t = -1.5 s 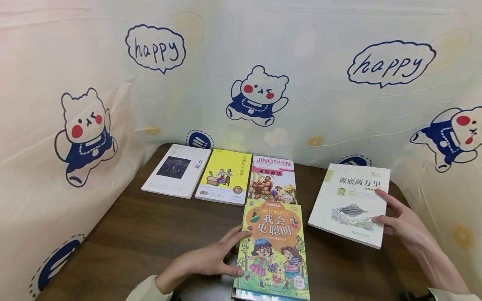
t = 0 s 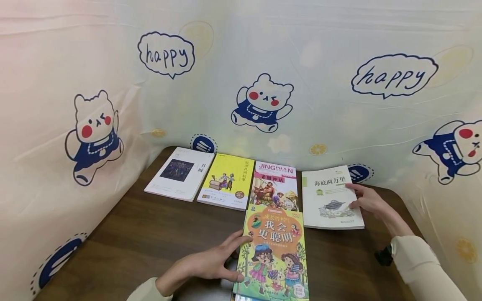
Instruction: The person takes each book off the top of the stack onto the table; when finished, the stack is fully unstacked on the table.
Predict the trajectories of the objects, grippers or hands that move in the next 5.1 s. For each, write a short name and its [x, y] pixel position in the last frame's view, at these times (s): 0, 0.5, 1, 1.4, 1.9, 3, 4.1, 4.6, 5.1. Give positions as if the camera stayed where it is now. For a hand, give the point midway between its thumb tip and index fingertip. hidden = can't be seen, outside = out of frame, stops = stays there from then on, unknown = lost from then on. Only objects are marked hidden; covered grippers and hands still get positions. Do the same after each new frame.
right hand: [342, 197] [339, 200] [338, 203] [338, 204] [342, 205] [296, 239] [287, 252] [288, 251] [290, 250]

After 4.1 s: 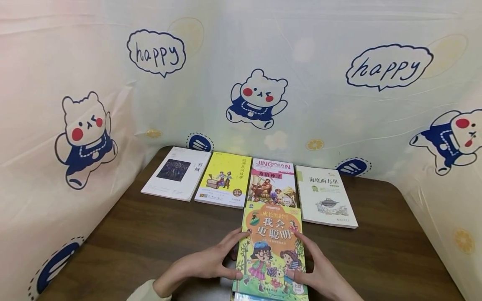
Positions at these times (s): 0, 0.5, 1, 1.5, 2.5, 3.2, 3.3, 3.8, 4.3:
orange and green children's book: [271, 249] [272, 249] [276, 250] [282, 253] [285, 255] [283, 253] [283, 253] [290, 257] [303, 257]
right hand: [285, 249] [286, 248] [289, 247] [295, 250] [302, 259] [296, 258] [296, 258] [309, 264] [324, 264]

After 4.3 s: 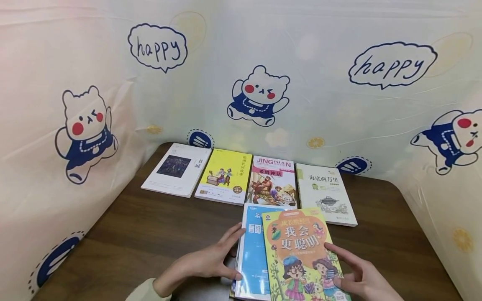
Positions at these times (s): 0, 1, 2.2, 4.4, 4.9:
orange and green children's book: [302, 255] [348, 237] [380, 216] hidden [375, 201]
right hand: [323, 261] [368, 241] [404, 218] unknown

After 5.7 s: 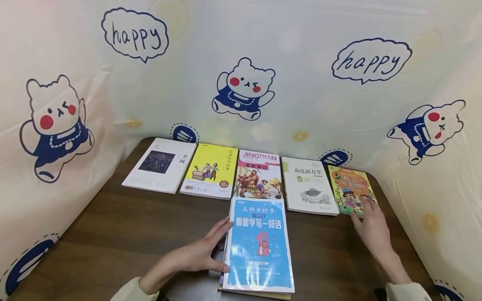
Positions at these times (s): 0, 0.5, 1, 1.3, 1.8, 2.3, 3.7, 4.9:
light blue book: [259, 244] [259, 244] [260, 243] [260, 242] [266, 244] [269, 248] [306, 260] [376, 259]
right hand: [349, 207] [279, 237] [270, 246] [271, 245] [276, 246] [282, 249] [323, 262] [393, 265]

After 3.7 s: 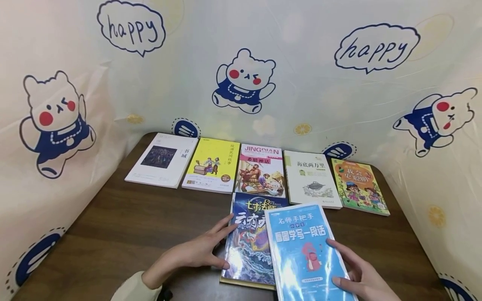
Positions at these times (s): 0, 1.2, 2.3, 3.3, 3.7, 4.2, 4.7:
light blue book: [307, 254] [379, 254] [381, 253] [383, 248] stops
right hand: [324, 256] [397, 260] stops

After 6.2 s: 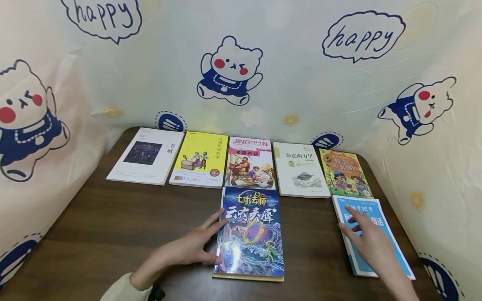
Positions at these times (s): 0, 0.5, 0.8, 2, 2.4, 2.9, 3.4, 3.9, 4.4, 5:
dark blue fantasy book: [250, 232] [250, 232] [250, 232] [256, 233] [260, 238] [268, 248] [280, 253] [303, 247] [326, 241] [314, 237]
right hand: [336, 217] [271, 230] [261, 237] [267, 242] [273, 244] [283, 251] [299, 253] [324, 249] [345, 245] [334, 245]

